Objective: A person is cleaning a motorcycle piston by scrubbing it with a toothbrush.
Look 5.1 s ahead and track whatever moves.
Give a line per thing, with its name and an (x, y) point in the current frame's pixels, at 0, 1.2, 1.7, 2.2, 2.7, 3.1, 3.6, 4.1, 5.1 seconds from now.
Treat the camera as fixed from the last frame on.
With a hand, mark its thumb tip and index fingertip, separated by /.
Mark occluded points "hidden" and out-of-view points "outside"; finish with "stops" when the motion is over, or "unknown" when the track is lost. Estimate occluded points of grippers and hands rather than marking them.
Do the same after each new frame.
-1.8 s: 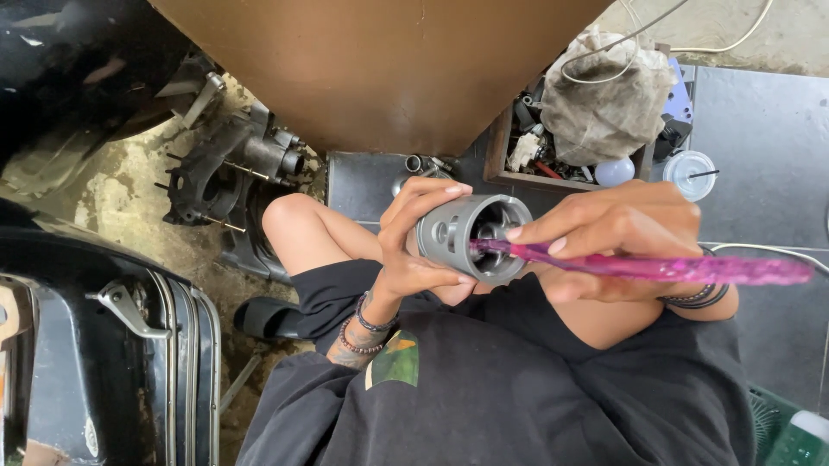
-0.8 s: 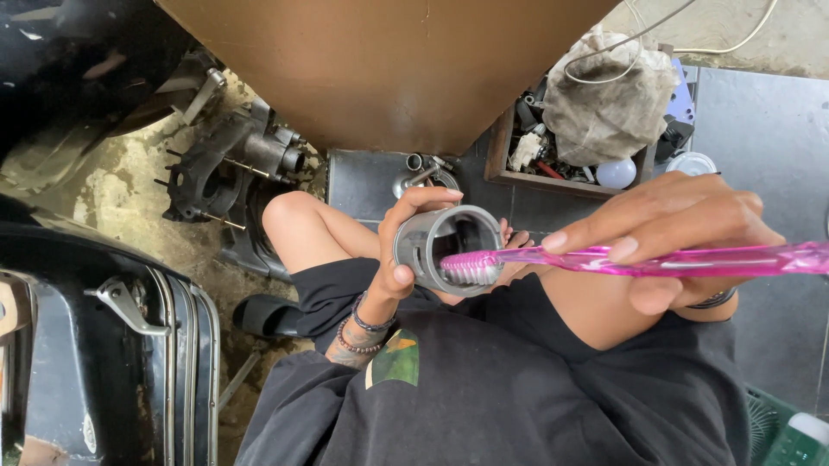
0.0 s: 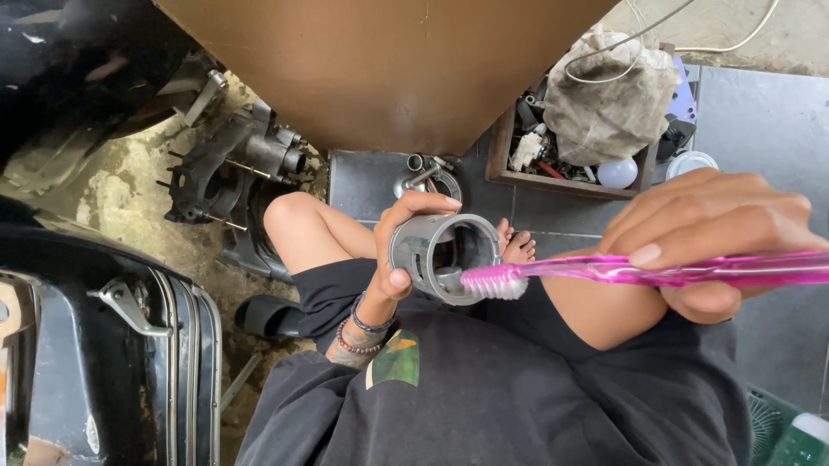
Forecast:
pink toothbrush: (648, 271) (647, 283) (650, 287) (647, 283) (652, 290) (647, 275) (649, 275) (648, 271) (645, 280)
left hand: (406, 278)/(452, 207) (426, 286)/(451, 206) (433, 288)/(452, 209) (421, 279)/(440, 201) (422, 296)/(455, 219) stops
right hand: (662, 274)/(647, 257) (642, 310)/(626, 270) (613, 310)/(598, 275) (624, 306)/(611, 271) (582, 302)/(572, 272) (594, 286)/(580, 262) (591, 288)/(571, 260) (575, 279)/(563, 254) (610, 292)/(599, 269)

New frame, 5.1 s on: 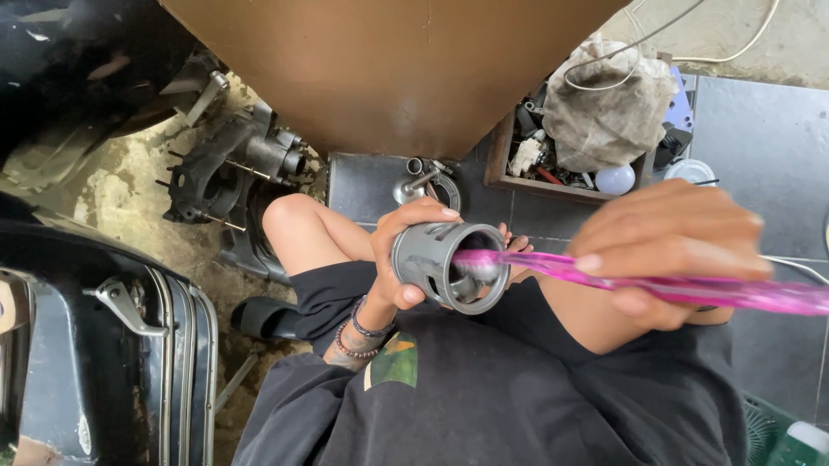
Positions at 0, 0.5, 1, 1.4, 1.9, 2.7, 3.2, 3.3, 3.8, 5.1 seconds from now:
gray metal piston: (451, 265) (448, 259) (457, 261) (451, 277) (469, 268) (458, 263) (475, 260) (470, 257) (464, 249) (464, 240)
pink toothbrush: (645, 282) (642, 295) (631, 296) (646, 299) (664, 247) (657, 249) (665, 238) (664, 239) (653, 254) (654, 295)
left hand: (423, 294)/(452, 217) (419, 287)/(448, 209) (440, 294)/(456, 214) (424, 310)/(453, 226) (461, 316)/(458, 224) (457, 311)/(439, 224) (476, 307)/(459, 226) (473, 304)/(455, 222) (460, 292)/(441, 211) (466, 283)/(442, 206)
right hand: (611, 293)/(599, 271) (617, 327)/(600, 289) (543, 311)/(538, 279) (588, 315)/(578, 281) (623, 246)/(606, 233) (627, 255)/(619, 228) (629, 243)/(614, 226) (615, 240)/(606, 223) (628, 265)/(594, 244) (591, 317)/(560, 295)

